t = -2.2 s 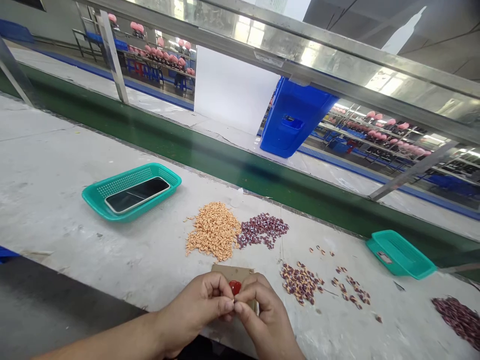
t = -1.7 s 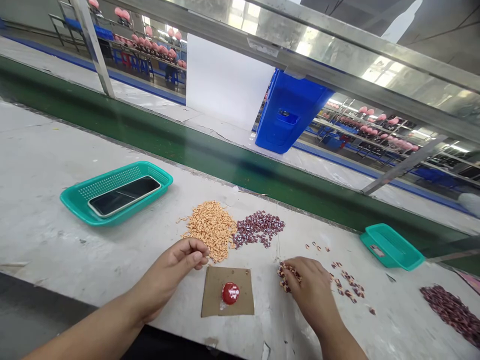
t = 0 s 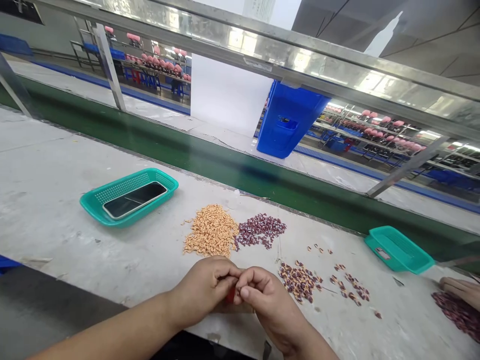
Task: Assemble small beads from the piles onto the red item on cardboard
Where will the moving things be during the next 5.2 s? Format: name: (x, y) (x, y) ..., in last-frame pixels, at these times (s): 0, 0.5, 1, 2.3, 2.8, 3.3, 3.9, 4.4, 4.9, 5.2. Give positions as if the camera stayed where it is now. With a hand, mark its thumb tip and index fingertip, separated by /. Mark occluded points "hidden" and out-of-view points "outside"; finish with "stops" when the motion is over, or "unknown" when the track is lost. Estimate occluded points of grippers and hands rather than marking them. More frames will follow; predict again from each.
small purple bead: (238, 292) (238, 294) hidden (229, 289) (268, 275) hidden hidden hidden hidden hidden
small orange bead: hidden (219, 281) (219, 283) (228, 287) (268, 275) hidden hidden hidden hidden hidden
small purple bead: hidden hidden hidden hidden hidden hidden hidden (256, 256) (247, 271) (240, 282)
left hand: (236, 282)/(247, 291) (223, 282)/(215, 283) (225, 285)/(216, 287) (232, 293)/(222, 295) (223, 272)/(223, 261) (189, 240)/(189, 242) (181, 251)/(186, 258) (189, 251)/(188, 260) (238, 266)/(238, 266) (231, 287)/(243, 296)
right hand: (237, 289)/(239, 293) (244, 294)/(239, 301) (239, 291)/(231, 298) (232, 289)/(232, 297) (272, 277)/(270, 282) (249, 246)/(245, 247) (248, 241)/(246, 249) (261, 256)/(256, 259) (240, 291)/(232, 295) (235, 302)/(228, 307)

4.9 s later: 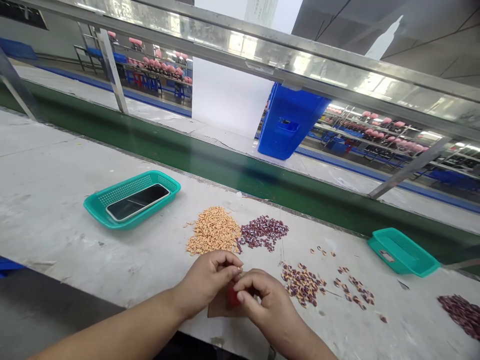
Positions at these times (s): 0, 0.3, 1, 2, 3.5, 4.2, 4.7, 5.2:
small purple bead: (250, 274) (244, 285) (225, 318) (231, 300) hidden hidden hidden hidden
left hand: (241, 269)/(242, 269) (235, 291)/(247, 300) (222, 319)/(225, 320) (232, 303)/(224, 306) (217, 270)/(216, 274) (199, 258)/(200, 263) (216, 263)/(217, 273) (229, 254)/(224, 260)
right hand: (243, 295)/(236, 299) (239, 306)/(232, 311) (229, 325)/(227, 327) (235, 299)/(234, 306) (292, 278)/(288, 281) (258, 250)/(253, 253) (257, 249)/(252, 253) (245, 262)/(239, 261)

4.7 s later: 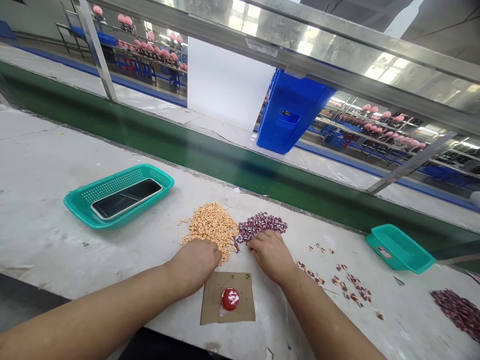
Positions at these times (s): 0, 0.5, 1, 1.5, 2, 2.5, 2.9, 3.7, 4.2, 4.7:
small purple bead: hidden (239, 259) (232, 316) (228, 309) (226, 303) (223, 298) (222, 300) (254, 287) hidden hidden
small orange bead: hidden hidden (227, 300) (210, 293) (216, 295) (219, 298) (219, 298) (252, 286) hidden hidden
left hand: (212, 263)/(213, 274) (226, 256)/(220, 262) (231, 306)/(222, 300) (213, 295)/(210, 300) (220, 298)/(213, 302) (225, 301)/(218, 307) (224, 303)/(215, 305) (228, 293)/(224, 289) (188, 244)/(187, 254) (184, 255)/(187, 262)
right hand: (254, 248)/(250, 252) (242, 262)/(236, 262) (235, 319)/(235, 314) (242, 295)/(234, 305) (236, 302)/(227, 310) (227, 296)/(225, 305) (226, 299)/(225, 306) (260, 288)/(257, 295) (263, 245)/(259, 245) (261, 253)/(257, 258)

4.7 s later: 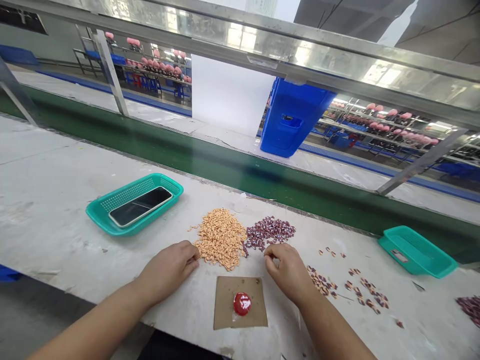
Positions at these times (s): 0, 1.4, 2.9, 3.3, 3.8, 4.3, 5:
small orange bead: hidden (232, 291) (243, 296) hidden hidden hidden hidden
left hand: (196, 260)/(198, 266) (236, 293)/(230, 301) (243, 299)/(236, 292) (219, 265)/(217, 272) (182, 241)/(181, 245) (193, 255)/(192, 266) (247, 316)/(242, 311)
right hand: (270, 257)/(266, 262) (241, 294)/(241, 302) (250, 292)/(249, 299) (296, 266)/(289, 266) (280, 251)/(278, 255) (279, 258)/(270, 258) (256, 310)/(248, 312)

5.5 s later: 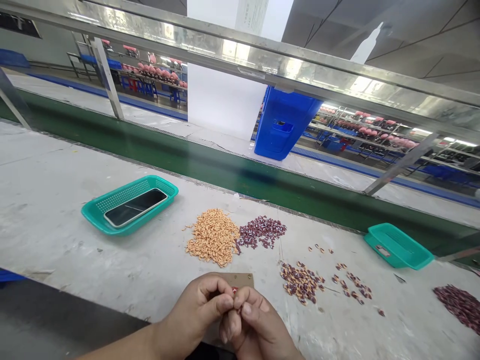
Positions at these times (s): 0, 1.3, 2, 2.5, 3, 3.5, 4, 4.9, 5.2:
small purple bead: hidden hidden (227, 306) (227, 306) (226, 308) (232, 314) hidden hidden hidden
small orange bead: hidden hidden (224, 306) (225, 305) (224, 307) (231, 313) hidden hidden hidden
left hand: (238, 299)/(229, 308) outside (229, 305)/(221, 316) (226, 304)/(219, 316) (226, 307)/(218, 315) (234, 312)/(223, 313) (248, 303)/(246, 308) outside outside
right hand: (249, 306)/(239, 309) (240, 298)/(234, 304) (228, 302)/(231, 310) (229, 305)/(231, 311) (227, 308)/(229, 314) (232, 316)/(232, 321) (367, 293)/(335, 269) outside/(440, 346) outside

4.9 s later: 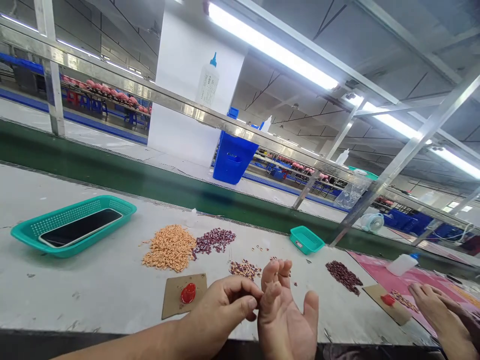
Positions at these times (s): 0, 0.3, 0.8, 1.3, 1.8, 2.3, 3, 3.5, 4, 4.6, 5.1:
left hand: (262, 305)/(265, 304) (264, 341)/(261, 327) (265, 332)/(253, 325) (262, 348)/(255, 322) (260, 321)/(256, 307) (253, 308)/(249, 319) (252, 302)/(249, 308) (252, 313)/(249, 310) (251, 329)/(242, 328) (248, 322)/(237, 334) (255, 323)/(248, 321)
right hand: (312, 285)/(289, 265) (315, 293)/(290, 271) (312, 292)/(286, 273) (309, 288)/(289, 268) (308, 287)/(289, 267) (303, 288)/(282, 269) (297, 284)/(280, 266) (295, 286)/(277, 266) (289, 287)/(269, 268) (291, 286)/(272, 268) (294, 290)/(277, 267)

